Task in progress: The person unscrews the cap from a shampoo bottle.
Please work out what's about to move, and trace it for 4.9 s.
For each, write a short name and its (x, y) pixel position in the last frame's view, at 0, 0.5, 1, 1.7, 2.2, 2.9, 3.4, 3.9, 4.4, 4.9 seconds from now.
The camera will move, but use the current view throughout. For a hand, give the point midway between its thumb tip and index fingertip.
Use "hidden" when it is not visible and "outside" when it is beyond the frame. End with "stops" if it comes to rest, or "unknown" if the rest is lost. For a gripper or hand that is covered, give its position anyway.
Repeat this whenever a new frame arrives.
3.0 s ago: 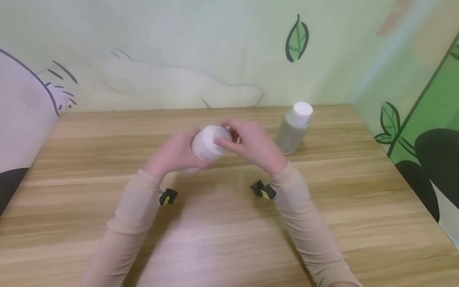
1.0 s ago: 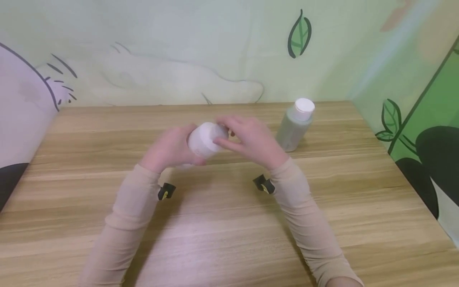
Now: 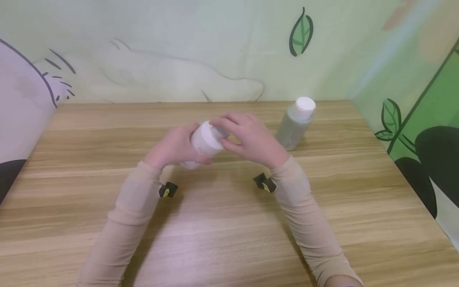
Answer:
right hand: (214, 132) (216, 123) (217, 133) (218, 129) (218, 132) (222, 129) (221, 131) (221, 133) (223, 131) (225, 136)

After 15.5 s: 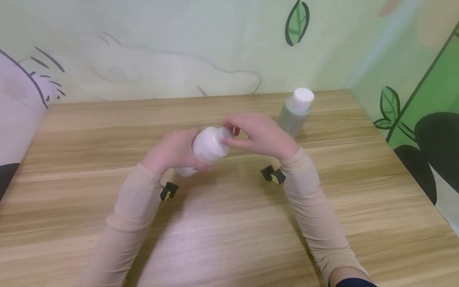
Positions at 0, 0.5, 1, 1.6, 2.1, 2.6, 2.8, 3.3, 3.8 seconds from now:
white shampoo bottle: (205, 147) (205, 149) (205, 148) (206, 149) (206, 149) (198, 144) (188, 142) (171, 139) (167, 140)
small gray screw cap: (225, 134) (225, 138) (225, 135) (225, 138) (225, 139) (229, 130) (227, 130) (220, 132) (213, 138)
left hand: (206, 154) (206, 155) (206, 155) (207, 155) (207, 156) (203, 151) (195, 148) (179, 144) (176, 144)
right hand: (220, 137) (221, 142) (219, 136) (220, 141) (221, 140) (223, 132) (221, 132) (214, 136) (207, 142)

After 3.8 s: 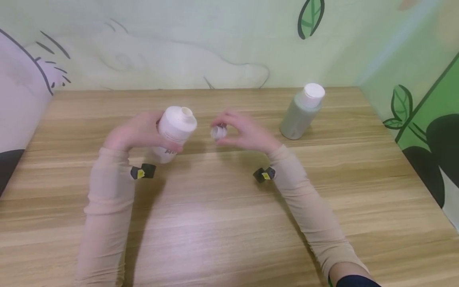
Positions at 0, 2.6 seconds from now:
small gray screw cap: (219, 132) (212, 154)
right hand: (213, 136) (208, 157)

